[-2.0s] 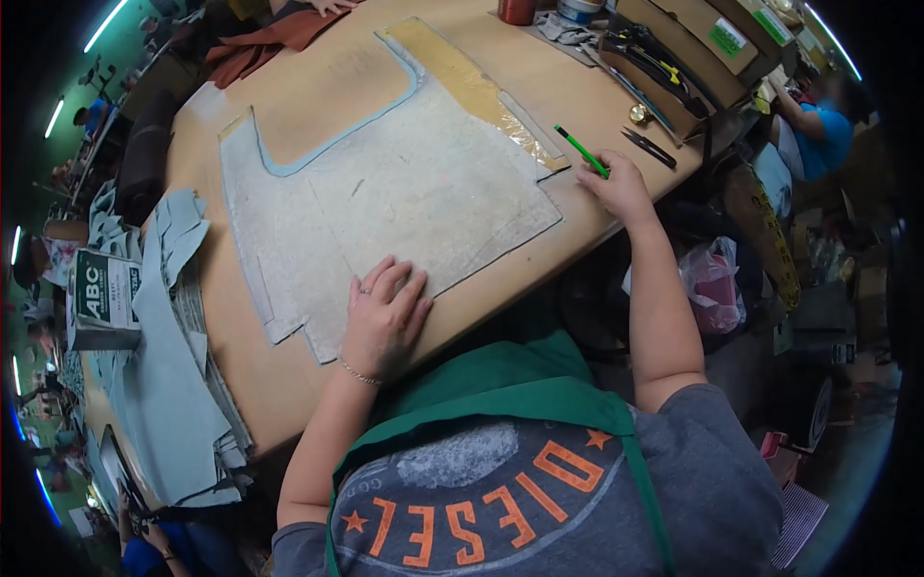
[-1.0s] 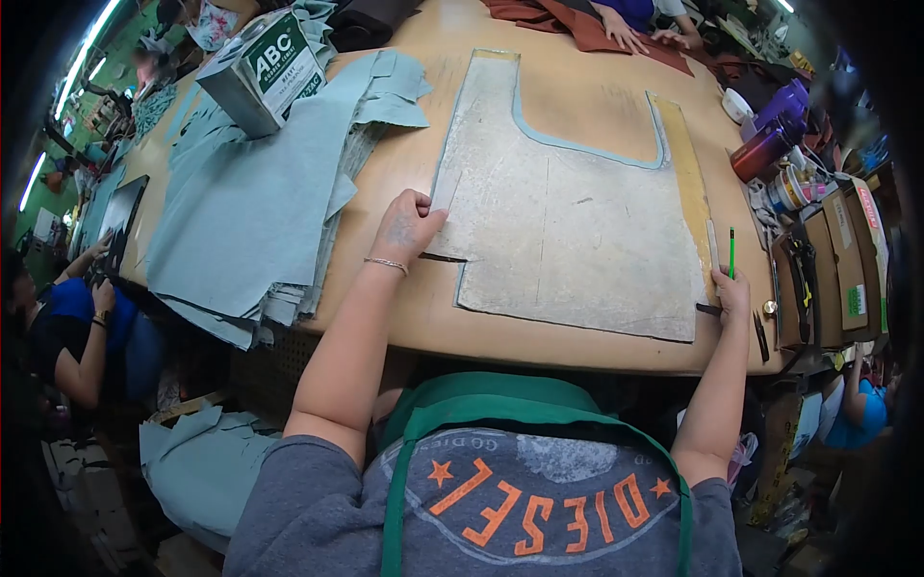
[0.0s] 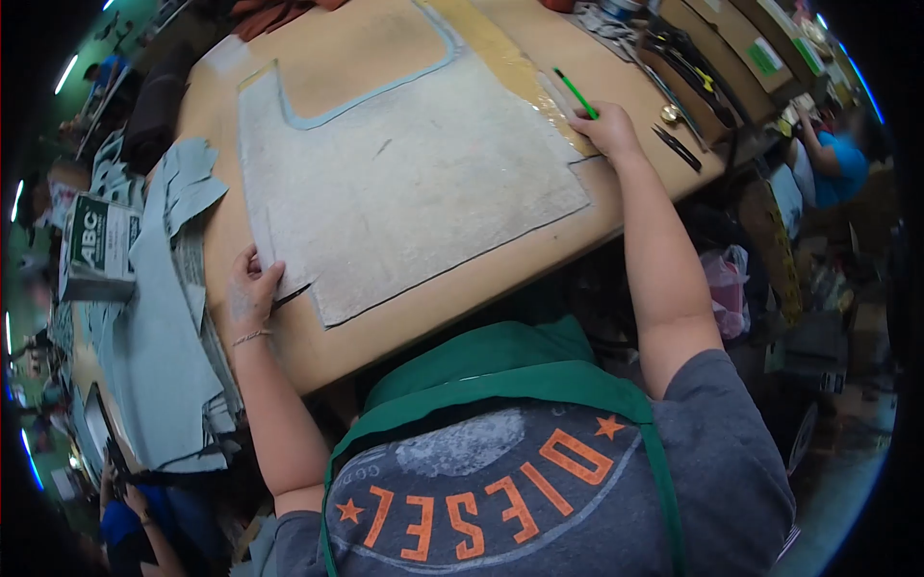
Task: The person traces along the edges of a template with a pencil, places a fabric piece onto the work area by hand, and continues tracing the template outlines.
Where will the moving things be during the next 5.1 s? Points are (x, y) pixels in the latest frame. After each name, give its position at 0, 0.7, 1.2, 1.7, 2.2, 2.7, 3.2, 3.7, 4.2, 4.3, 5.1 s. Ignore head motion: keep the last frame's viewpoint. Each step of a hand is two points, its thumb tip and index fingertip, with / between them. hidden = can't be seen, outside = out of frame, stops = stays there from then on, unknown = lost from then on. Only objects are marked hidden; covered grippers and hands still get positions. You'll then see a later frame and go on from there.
green pencil: (577, 95) (585, 95) (583, 95) (359, 185) (311, 243) (306, 243) (302, 273) (299, 263) (477, 148) (541, 138) (629, 162)
grey U-shaped template with yellow tape: (404, 173) (398, 174) (388, 179) (380, 182) stops
left hand: (281, 264)/(259, 245) (280, 268)/(256, 246) (280, 271)/(256, 249) (295, 274)/(258, 236) (291, 279)/(256, 238) (302, 283)/(255, 237) unknown
right hand: (570, 121)/(576, 115) (574, 119)/(581, 110) (572, 120)/(578, 114) (343, 182)/(345, 209) (286, 271)/(300, 268) (287, 279)/(300, 270) (292, 306)/(298, 292) (292, 308)/(300, 293) (458, 140)/(456, 151) (525, 127)/(522, 137) (610, 153)/(609, 159)

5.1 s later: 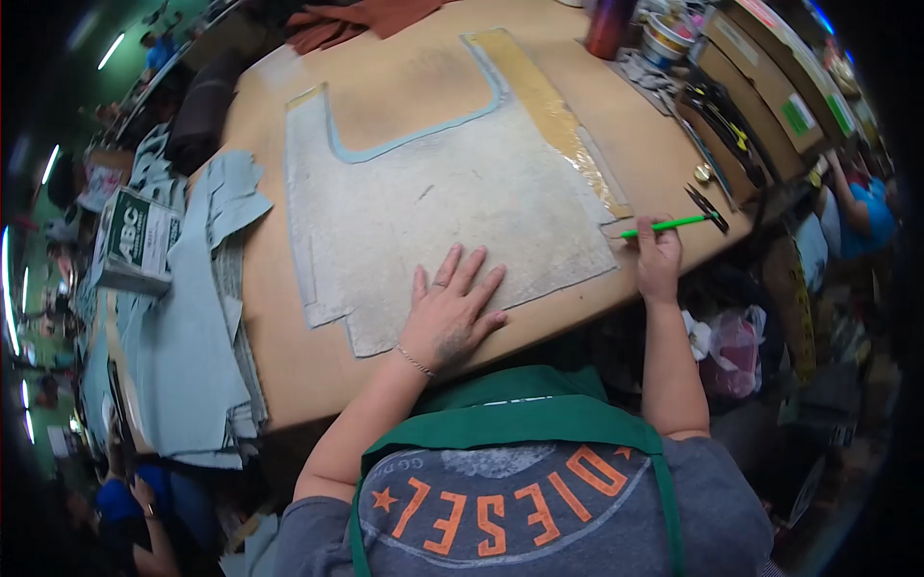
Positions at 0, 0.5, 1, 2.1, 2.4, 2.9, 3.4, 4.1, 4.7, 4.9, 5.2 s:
green pencil: (658, 228) (676, 217) (298, 221) (275, 161) (273, 113) (265, 257) (276, 279) (278, 114) (273, 253) (280, 273) (281, 276)
right hand: (641, 218)/(639, 222) (675, 202)/(662, 208) (300, 258)/(306, 249) (279, 189)/(283, 179) (270, 136)/(277, 129) (274, 288)/(274, 275) (286, 307)/(286, 292) (278, 129)/(281, 121) (277, 277)/(282, 268) (287, 301)/(289, 288) (290, 301)/(289, 288)

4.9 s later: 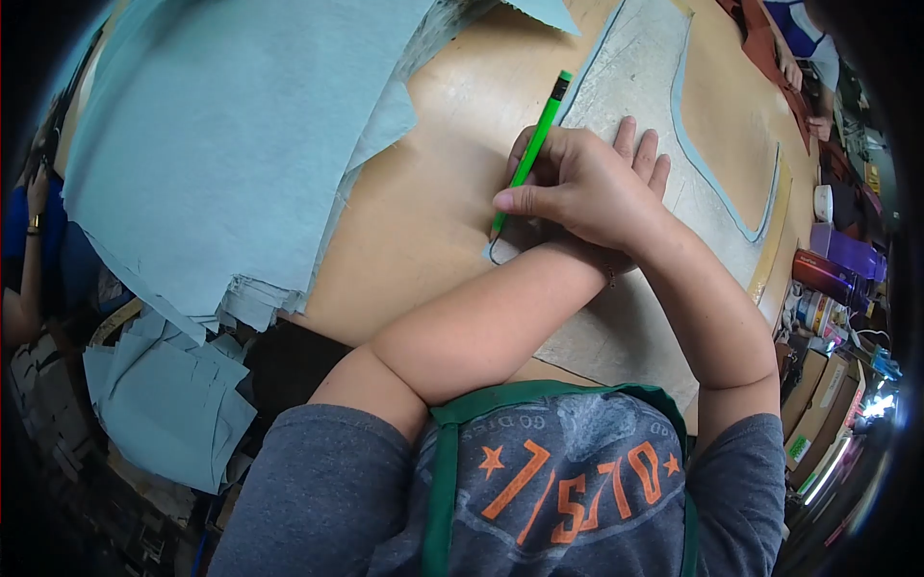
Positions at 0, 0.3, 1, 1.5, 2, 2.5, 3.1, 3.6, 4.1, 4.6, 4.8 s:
green pencil: (530, 156) (528, 161) (732, 37) (751, 129) (754, 130) outside outside (735, 36) (758, 95) (759, 359) (747, 361)
grey U-shaped template with yellow tape: (657, 274) (657, 274) (657, 274) (657, 274) (657, 274) (657, 274) (657, 274) (657, 274) (657, 274) (614, 240) (618, 238)
left hand: (663, 220)/(667, 153) (660, 216)/(656, 155) (667, 230)/(669, 161) (673, 189)/(672, 132) (682, 30)/(678, 11) (684, 27)/(678, 7) (684, 28)/(678, 8) (680, 26)/(677, 8) (677, 27)/(669, 4) outside (589, 93)/(591, 55)
right hand: (504, 203)/(519, 186) (508, 209)/(520, 189) (712, 17)/(713, 25) (746, 106)/(736, 117) (748, 102)/(738, 100) outside outside (712, 20)/(713, 25) (739, 75)/(739, 77) (750, 364)/(750, 364) (744, 370)/(741, 371)

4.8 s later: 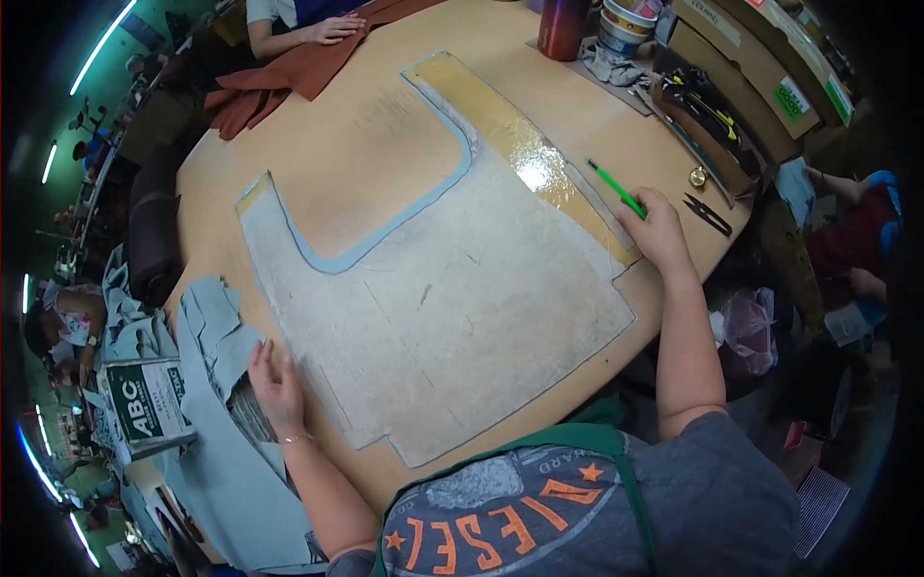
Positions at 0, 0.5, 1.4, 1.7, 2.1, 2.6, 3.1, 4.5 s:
green pencil: (619, 192) (370, 207) (336, 201) (335, 201) (319, 183) (282, 164) (310, 265) (522, 206)
left hand: (284, 353)/(266, 337) (329, 342)/(297, 319) (273, 217)/(260, 205) stops
right hand: (626, 202)/(632, 201) (349, 222)/(354, 227) (317, 217)/(326, 219) (318, 215)/(326, 219) (299, 202)/(306, 202) (269, 179)/(276, 176) (301, 277)/(304, 265) (503, 209)/(502, 210)

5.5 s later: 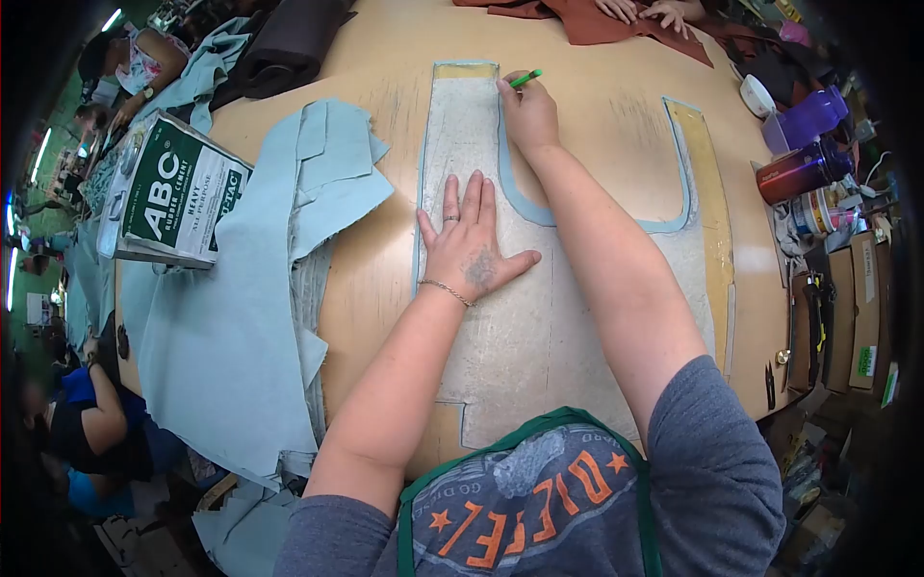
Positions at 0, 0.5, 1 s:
green pencil: (521, 81) (547, 202) (714, 221)
right hand: (501, 85)/(508, 87) (528, 211)/(535, 205) (694, 219)/(690, 219)

